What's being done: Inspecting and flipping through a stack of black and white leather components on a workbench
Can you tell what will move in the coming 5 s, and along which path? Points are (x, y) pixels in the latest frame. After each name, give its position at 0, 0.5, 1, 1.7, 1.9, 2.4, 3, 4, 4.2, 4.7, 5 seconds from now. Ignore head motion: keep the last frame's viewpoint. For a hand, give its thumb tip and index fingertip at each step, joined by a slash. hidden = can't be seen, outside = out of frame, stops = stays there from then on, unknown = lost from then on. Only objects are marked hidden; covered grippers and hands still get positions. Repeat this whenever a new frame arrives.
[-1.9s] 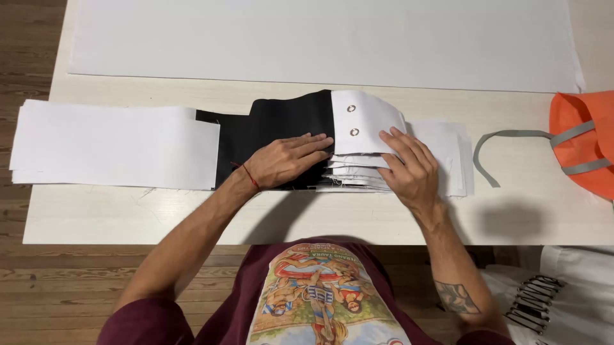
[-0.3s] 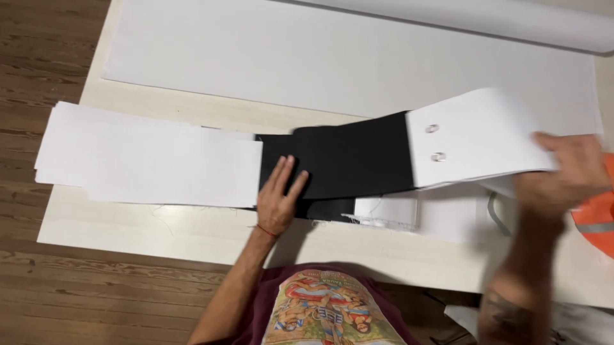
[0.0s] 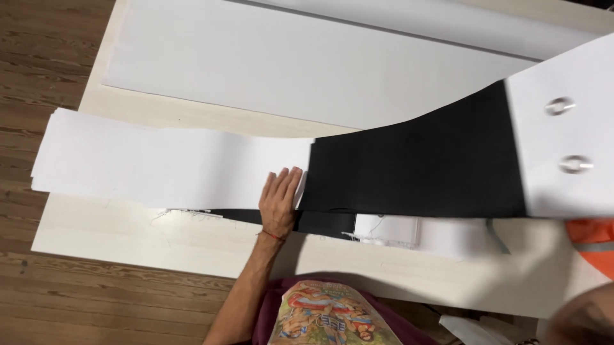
thin bunch of black and white strips with eyelets: (413, 170) (475, 82) (371, 45) (327, 102) stops
thick bunch of black and white strips with eyelets: hidden (292, 191) (292, 191) (292, 191) (292, 191) (292, 191) (290, 194) (282, 199) (282, 198) (282, 191) (281, 197)
left hand: (293, 185)/(302, 168) (226, 84)/(235, 81) (160, 33)/(171, 25) (180, 102)/(192, 92) (304, 193)/(313, 155) (351, 239)/(358, 219) (345, 238)/(340, 228) (335, 226)/(335, 221) (338, 226)/(342, 222) (344, 224)/(349, 214) (344, 222)/(345, 221)

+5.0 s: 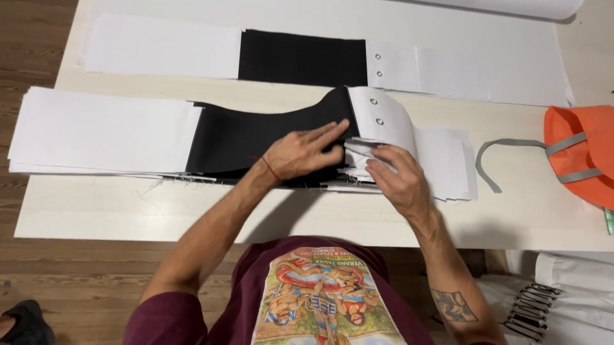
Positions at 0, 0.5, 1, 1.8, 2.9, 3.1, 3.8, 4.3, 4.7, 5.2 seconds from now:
left hand: (333, 149)/(334, 150) (339, 166)/(333, 145) (329, 147)/(336, 148) (340, 166)/(334, 152) (340, 165)/(333, 152) (334, 155)/(331, 151) (317, 171)/(323, 155) (322, 159)/(317, 159) (325, 156)/(327, 154) (324, 164)/(326, 156)
right hand: (366, 166)/(368, 158) (373, 156)/(373, 155) (378, 160)/(378, 161) (374, 150)/(374, 154) (379, 152)/(380, 154) (377, 150)/(378, 151) (375, 167)/(382, 158) (370, 173)/(380, 159) (374, 162)/(383, 157) (360, 167)/(378, 154)

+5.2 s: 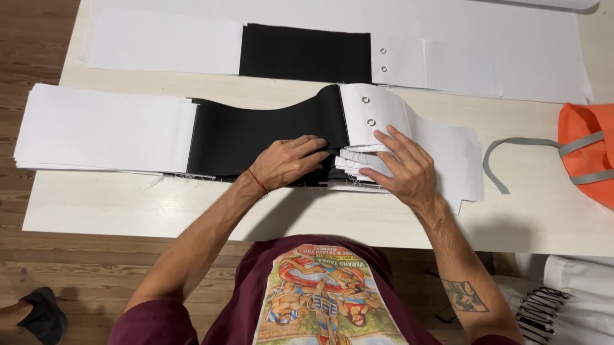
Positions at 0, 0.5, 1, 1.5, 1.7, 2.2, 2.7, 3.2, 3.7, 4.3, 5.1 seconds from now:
thick bunch of black and white strips with eyelets: (267, 137) (267, 137) (266, 137) (272, 135) (273, 136) (275, 137) (279, 137) (278, 135) (278, 137) (278, 133) (282, 137)
left hand: (323, 163)/(325, 155) (321, 155)/(331, 149) (334, 162)/(334, 153) (334, 163)/(335, 157) (330, 161)/(337, 155) (328, 163)/(328, 155) (336, 152)/(341, 151) (329, 176)/(329, 161) (325, 156)/(326, 153) (328, 170)/(330, 161) (336, 168)/(343, 161)
right hand: (360, 166)/(379, 154) (354, 165)/(377, 151) (367, 156)/(362, 158) (356, 170)/(366, 161) (355, 171)/(367, 160) (361, 164)/(367, 155) (373, 159)/(375, 154) (362, 170)/(367, 165) (363, 169)/(371, 157) (366, 167)/(366, 163) (378, 166)/(374, 160)

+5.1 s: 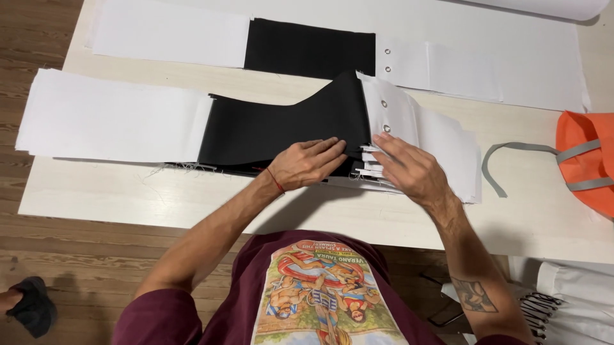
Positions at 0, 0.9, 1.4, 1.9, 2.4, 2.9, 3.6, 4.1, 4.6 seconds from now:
thick bunch of black and white strips with eyelets: (285, 129) (294, 128) (296, 127) (292, 124) (299, 117) (305, 103) (288, 101) outside (302, 43)
left hand: (336, 163)/(344, 156) (343, 151)/(338, 155) (343, 145)/(339, 146) (339, 165)/(340, 157) (329, 154)/(338, 133) (232, 137)/(241, 124) (155, 124)/(156, 115) outside (132, 52)/(145, 41)
right hand: (378, 162)/(374, 156) (373, 166)/(377, 155) (374, 164)/(378, 148) (402, 155)/(397, 133) (419, 132)/(407, 124) (419, 129)/(406, 111) (486, 162)/(471, 137) (545, 16)/(523, 16) (458, 103)/(447, 89)

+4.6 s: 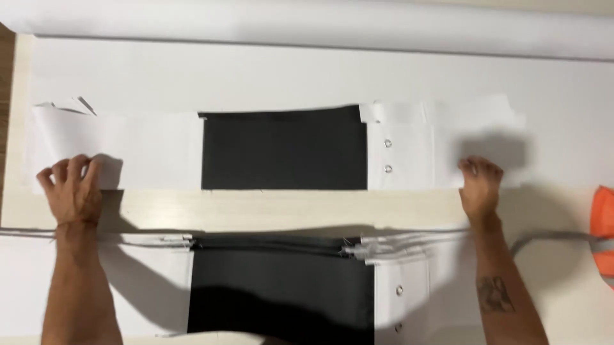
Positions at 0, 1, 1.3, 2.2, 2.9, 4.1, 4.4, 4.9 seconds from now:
thick bunch of black and white strips with eyelets: (284, 150) (289, 145) (289, 145) (292, 146) (283, 163) stops
stack of black and white strips with eyelets: (282, 297) (282, 297) (282, 297) (282, 297) (282, 297) (256, 245) (266, 243) (266, 243)
left hand: (82, 173)/(95, 156) (382, 196)/(401, 158) (388, 193)/(397, 141) (260, 145)/(245, 108) outside/(377, 314) (320, 307)/(327, 301) (333, 297)/(344, 292) (322, 341)/(324, 306)
right hand: (472, 177)/(460, 162) (395, 109)/(395, 103) (389, 127)/(395, 108) (391, 149)/(404, 121) (387, 329)/(409, 274) (391, 313)/(396, 275) (379, 318)/(391, 273) (371, 306)/(366, 288)

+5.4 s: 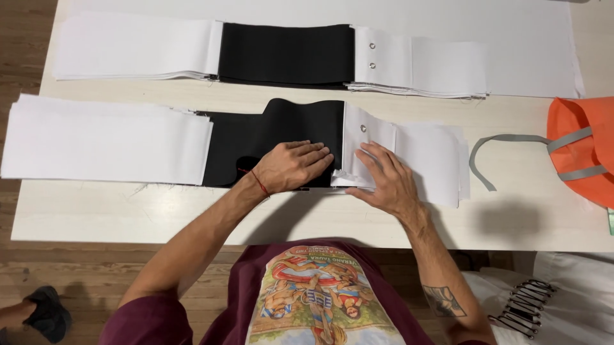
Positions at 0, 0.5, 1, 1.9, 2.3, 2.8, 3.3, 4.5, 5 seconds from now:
left hand: (325, 168)/(330, 161) (326, 172)/(326, 163) (325, 166)/(332, 151) (322, 177)/(325, 165) (321, 178)/(324, 164) (327, 176)/(324, 161) (323, 162)/(331, 157) (314, 188)/(312, 175) (317, 179)/(314, 169)
right hand: (346, 187)/(355, 152) (344, 185)/(354, 152) (350, 168)/(355, 146) (361, 178)/(356, 147) (362, 175)/(359, 145) (361, 163)/(357, 151) (361, 157)/(357, 152) (373, 173)/(354, 153) (370, 170)/(355, 150)

